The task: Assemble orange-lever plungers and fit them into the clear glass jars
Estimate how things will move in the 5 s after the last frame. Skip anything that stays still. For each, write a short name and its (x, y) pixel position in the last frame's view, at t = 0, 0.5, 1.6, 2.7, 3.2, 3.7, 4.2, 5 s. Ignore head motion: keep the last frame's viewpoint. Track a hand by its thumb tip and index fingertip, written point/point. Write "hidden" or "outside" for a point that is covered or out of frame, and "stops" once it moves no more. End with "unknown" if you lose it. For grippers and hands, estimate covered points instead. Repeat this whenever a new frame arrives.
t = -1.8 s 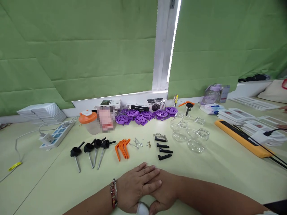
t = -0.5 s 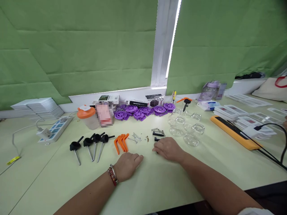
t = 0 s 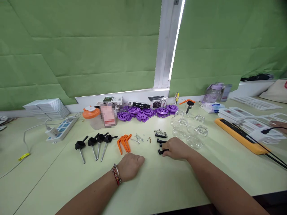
black plunger head with metal rod: (108, 140) (108, 140) (111, 138) (132, 149) (133, 150) (130, 146) stops
left hand: (136, 165)/(139, 165) (134, 166)/(139, 166) (113, 139)/(112, 136) (137, 151)/(137, 148) (139, 152)/(136, 152) (135, 146)/(134, 150) stops
right hand: (163, 154)/(167, 154) (159, 152)/(163, 153) (155, 143)/(156, 146) (150, 140)/(147, 138) (151, 141)/(151, 146) (152, 139)/(153, 140) (151, 142)/(152, 141) (151, 142)/(152, 142)

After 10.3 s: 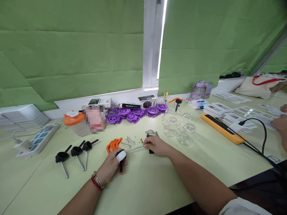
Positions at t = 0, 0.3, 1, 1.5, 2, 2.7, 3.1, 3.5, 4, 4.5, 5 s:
black plunger head with metal rod: (122, 152) (122, 153) (122, 153) (122, 153) (123, 153) (122, 154) (117, 153) (117, 152) (144, 119) (143, 123) (140, 122)
black plunger head with metal rod: (87, 147) (87, 147) (87, 147) (87, 147) (87, 147) (87, 147) (87, 147) (87, 147) (87, 145) (96, 145) (99, 148)
left hand: (126, 152)/(127, 157) (127, 152)/(127, 157) (127, 151)/(127, 156) (127, 152)/(127, 156) (127, 152)/(128, 157) (127, 152)/(128, 158) (119, 148)/(122, 154) (120, 152)/(121, 149) (95, 142)/(88, 138) (98, 145)/(97, 140) (103, 149)/(100, 141)
right hand: (144, 146)/(145, 149) (144, 146)/(144, 146) (144, 147)/(144, 145) (145, 146)/(146, 149) (144, 146)/(144, 148) (145, 147)/(145, 149) (135, 146)/(136, 141) (121, 164)/(126, 166) (147, 122)/(149, 126) stops

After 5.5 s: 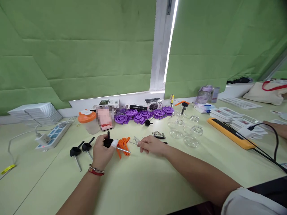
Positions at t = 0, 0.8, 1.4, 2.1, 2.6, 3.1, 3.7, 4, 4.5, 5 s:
black plunger head with metal rod: (109, 143) (133, 158) (134, 159) (133, 159) (132, 158) (131, 160) (132, 159) (132, 159) (131, 157) (132, 157)
left hand: (116, 140)/(111, 138) (139, 177)/(141, 154) (136, 182)/(138, 160) (137, 182)/(137, 160) (135, 181)/(136, 159) (134, 184)/(136, 161) (134, 183)/(136, 161) (135, 183)/(137, 160) (136, 179)/(136, 157) (137, 178)/(137, 157)
right hand: (139, 143)/(140, 150) (149, 156)/(149, 160) (152, 141)/(150, 142) (152, 142)/(150, 144) (150, 141)/(151, 143) (152, 155)/(154, 156) (156, 153)/(156, 154) (156, 152)/(157, 152) (151, 146)/(153, 148) (152, 147)/(154, 149)

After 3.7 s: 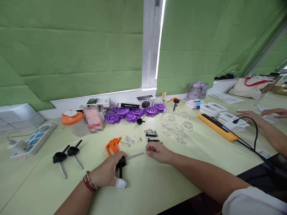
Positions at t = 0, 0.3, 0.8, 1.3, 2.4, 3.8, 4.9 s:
left hand: (125, 187)/(127, 162) (125, 186)/(128, 162) (126, 182)/(127, 158) (127, 181)/(128, 158) (127, 183)/(129, 159) (126, 186)/(129, 160) (125, 185)/(128, 159)
right hand: (147, 153)/(148, 153) (147, 152)/(148, 151) (143, 146)/(145, 148) (143, 147)/(145, 148) (143, 149)/(147, 154) (143, 146)/(146, 158) (143, 150)/(144, 151)

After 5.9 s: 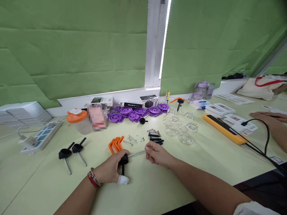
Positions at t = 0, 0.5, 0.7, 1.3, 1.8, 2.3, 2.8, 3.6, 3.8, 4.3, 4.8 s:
black plunger head with metal rod: (124, 159) (124, 159) (124, 159) (124, 159) (124, 160) (120, 150) (136, 119) (147, 119) stops
black plunger head with metal rod: (77, 149) (77, 149) (77, 149) (77, 149) (77, 149) (77, 149) (77, 149) (84, 144) (88, 145) (93, 142) (94, 141)
left hand: (128, 183)/(130, 159) (128, 183)/(130, 158) (128, 183)/(130, 159) (128, 182)/(130, 159) (127, 184)/(131, 160) (130, 167)/(125, 145) (109, 143)/(96, 129) (90, 146)/(88, 139) (92, 146)/(89, 140) (102, 139)/(98, 138) (99, 140)/(97, 138)
right hand: (146, 147)/(147, 152) (146, 146)/(148, 154) (145, 150)/(146, 151) (145, 150)/(146, 152) (145, 151)/(148, 155) (134, 159)/(136, 164) (139, 125)/(140, 131) (150, 122)/(152, 124) (150, 121)/(152, 124) (132, 142)/(132, 145) (121, 149)/(124, 152)

